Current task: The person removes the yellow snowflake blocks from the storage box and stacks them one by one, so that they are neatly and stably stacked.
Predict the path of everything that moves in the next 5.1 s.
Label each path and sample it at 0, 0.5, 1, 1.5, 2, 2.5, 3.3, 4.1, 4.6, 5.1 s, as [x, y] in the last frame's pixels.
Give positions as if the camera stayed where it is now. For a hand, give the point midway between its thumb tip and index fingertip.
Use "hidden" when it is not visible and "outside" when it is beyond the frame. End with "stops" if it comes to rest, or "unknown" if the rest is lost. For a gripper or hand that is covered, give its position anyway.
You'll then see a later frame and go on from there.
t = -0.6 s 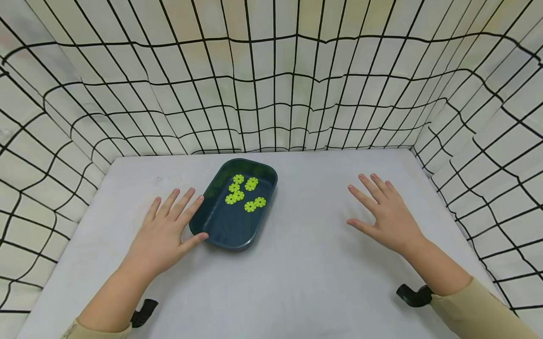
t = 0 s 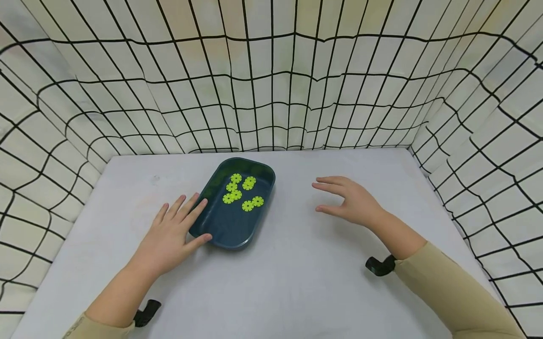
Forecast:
yellow snowflake block: [258, 201] [258, 201] [258, 201] [258, 201] [258, 201] [256, 201] [250, 198] [253, 186] [281, 190] [299, 203]
right hand: [305, 198] [262, 188] [240, 190] [239, 198] [244, 202] [245, 202] [236, 196] [240, 183] [269, 186] [286, 199]

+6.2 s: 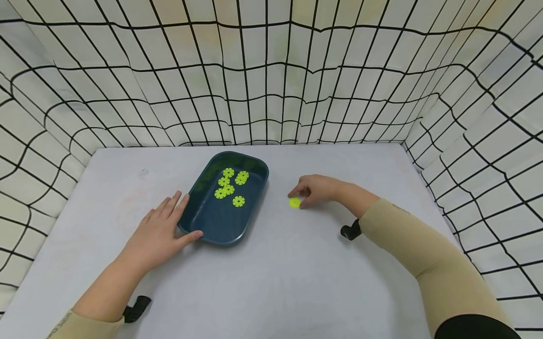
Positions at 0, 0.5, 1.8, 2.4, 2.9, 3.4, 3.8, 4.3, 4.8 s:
right hand: [284, 202] [283, 202] [246, 182] [228, 191] [227, 199] stops

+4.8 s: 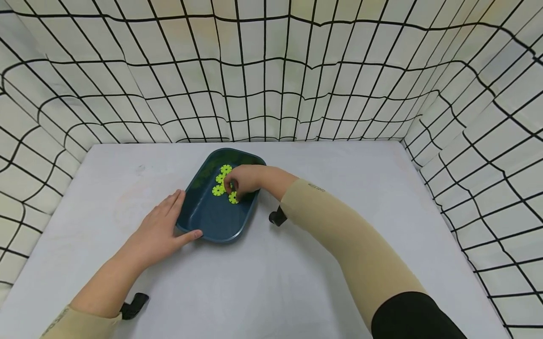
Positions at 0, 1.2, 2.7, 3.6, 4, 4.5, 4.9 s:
yellow snowflake block: [233, 197] [241, 176] [293, 197] stops
right hand: [223, 197] [231, 173] [283, 193] [281, 200] [281, 200] [281, 198] [276, 187]

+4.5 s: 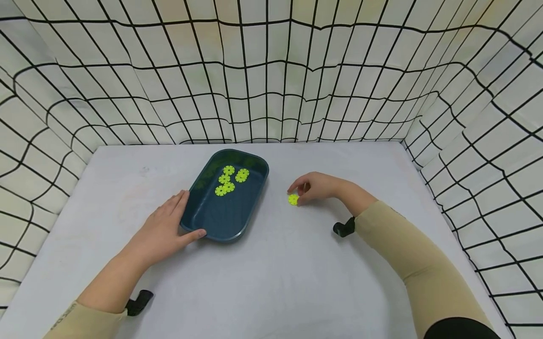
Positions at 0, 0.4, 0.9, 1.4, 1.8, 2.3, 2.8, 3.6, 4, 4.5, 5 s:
right hand: [283, 198] [278, 187] [256, 175] [230, 177] [223, 183] [220, 188] [221, 190] [221, 191] [222, 190] [222, 190] [218, 187]

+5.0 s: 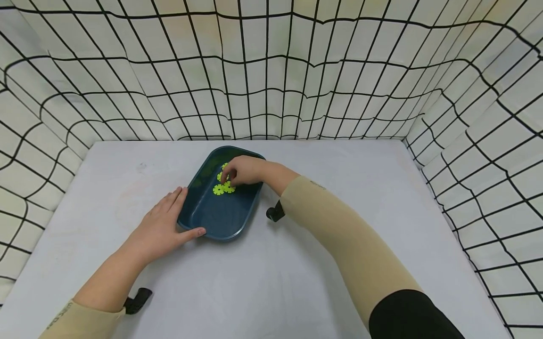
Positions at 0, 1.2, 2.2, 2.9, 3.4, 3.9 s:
yellow snowflake block: [229, 186] [252, 170] [293, 192] stops
right hand: [217, 185] [241, 166] [283, 188] [285, 190] stops

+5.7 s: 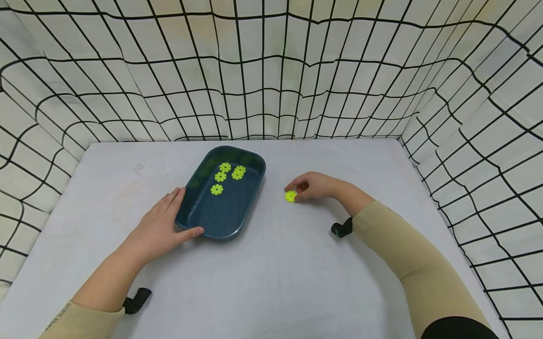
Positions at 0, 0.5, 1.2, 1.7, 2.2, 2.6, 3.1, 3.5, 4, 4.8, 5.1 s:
yellow snowflake block: [221, 176] [221, 176] [221, 176] [221, 176] [221, 176] [221, 176] [221, 176] [219, 180] [214, 187] stops
yellow snowflake block: [225, 167] [225, 167] [225, 167] [225, 167] [225, 167] [225, 167] [225, 167] [221, 170] [218, 180] stops
yellow snowflake block: [238, 174] [238, 174] [238, 174] [238, 174] [238, 174] [238, 174] [238, 174] [231, 176] [224, 183] stops
right hand: [279, 196] [280, 193] [272, 178] [247, 170] [224, 174] [219, 179] [214, 180] [212, 186] [206, 190] [215, 186] [218, 186]

